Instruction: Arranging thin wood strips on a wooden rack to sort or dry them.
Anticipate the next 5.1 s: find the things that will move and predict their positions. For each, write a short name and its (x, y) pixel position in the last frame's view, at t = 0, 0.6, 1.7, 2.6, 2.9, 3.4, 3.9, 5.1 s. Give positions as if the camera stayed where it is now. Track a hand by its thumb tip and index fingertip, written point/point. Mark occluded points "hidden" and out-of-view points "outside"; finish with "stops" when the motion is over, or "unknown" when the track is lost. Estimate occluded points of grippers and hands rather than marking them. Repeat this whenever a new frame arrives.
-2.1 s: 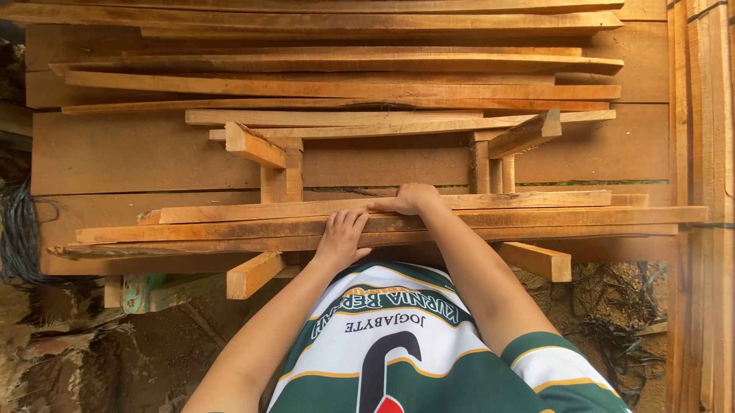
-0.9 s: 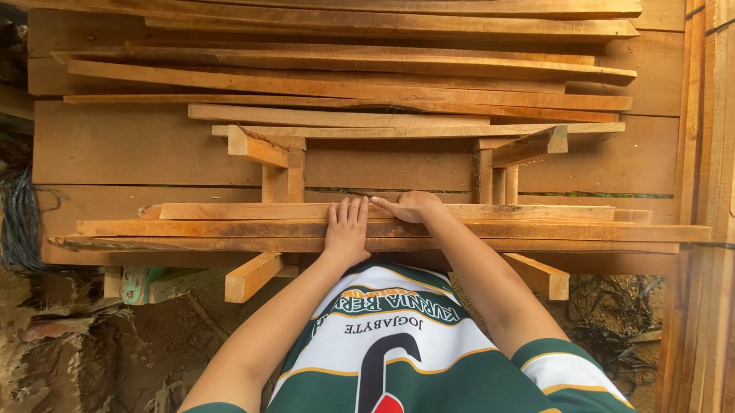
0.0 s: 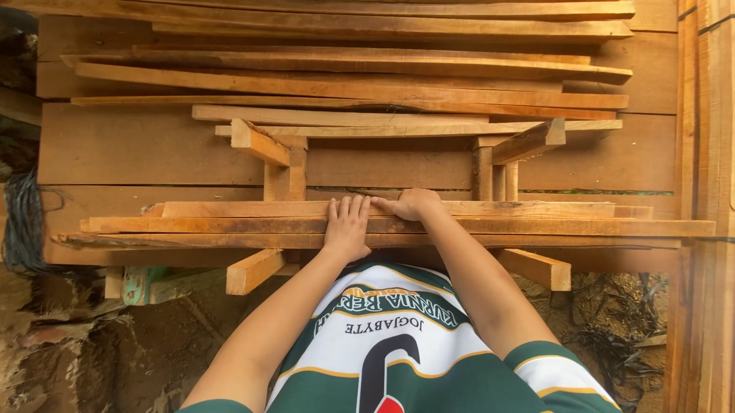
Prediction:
long thin orange-brown wood strip: (350, 91) (350, 91) (362, 94) (361, 77) (361, 87) (354, 103) (352, 102) (361, 121)
left hand: (364, 252)/(365, 198) (364, 250)/(365, 199) (340, 125)/(326, 101) (332, 95)/(323, 82) (310, 103)/(300, 85) (303, 113)/(292, 95) (295, 120)/(286, 96) (327, 127)/(294, 127)
right hand: (374, 201)/(402, 207) (373, 200)/(403, 207) (399, 129)/(409, 100) (422, 97)/(447, 76) (402, 115)/(431, 61) (412, 115)/(417, 81) (426, 112)/(443, 89) (402, 137)/(414, 118)

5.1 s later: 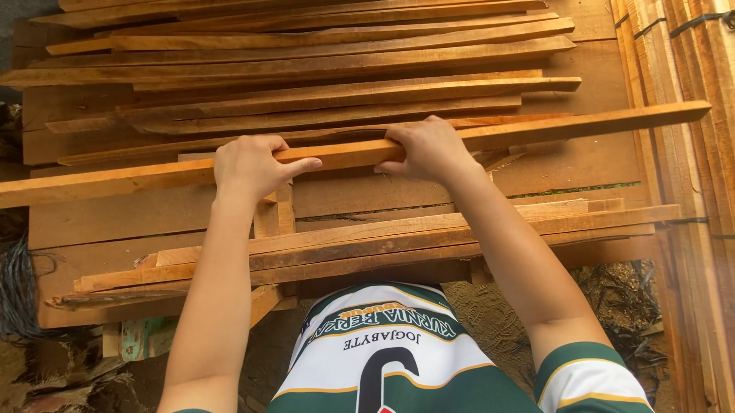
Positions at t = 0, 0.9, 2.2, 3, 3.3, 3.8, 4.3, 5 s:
long thin orange-brown wood strip: (342, 155) (345, 208) (356, 228) (355, 233) (356, 231) (360, 232) stops
left hand: (314, 163)/(285, 167) (349, 221)/(333, 192) (368, 248)/(355, 222) (367, 273)/(356, 227) (365, 271)/(355, 225) (366, 274)/(356, 224) (368, 274)/(357, 224) (365, 260)/(357, 222)
right hand: (383, 165)/(391, 147) (385, 222)/(399, 203) (387, 230)/(391, 218) (381, 261)/(389, 221) (379, 257)/(388, 218) (383, 247)/(393, 220) (385, 240)/(395, 223) (379, 238)/(383, 216)

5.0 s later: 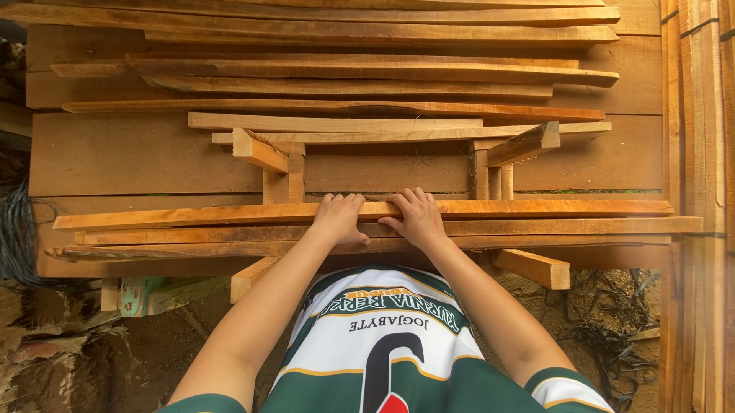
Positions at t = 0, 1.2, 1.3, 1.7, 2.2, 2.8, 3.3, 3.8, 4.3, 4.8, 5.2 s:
left hand: (366, 243)/(360, 203) (361, 243)/(356, 205) (361, 243)/(355, 204) (362, 243)/(357, 202) (366, 263)/(358, 202) (362, 255)/(361, 204) stops
right hand: (383, 221)/(388, 199) (381, 226)/(388, 211) (381, 227)/(389, 212) (380, 222)/(380, 201) (375, 221)/(377, 207) (368, 195)/(386, 208) stops

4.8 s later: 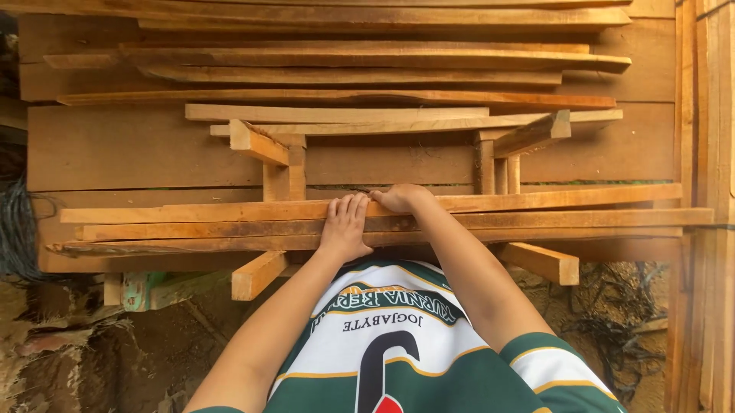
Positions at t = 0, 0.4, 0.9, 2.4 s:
left hand: (366, 250)/(366, 198) (367, 252)/(367, 199) (365, 252)/(364, 198) (306, 227)/(313, 209)
right hand: (371, 194)/(392, 200) (366, 193)/(390, 199) (370, 188)/(384, 191) (462, 227)/(443, 197)

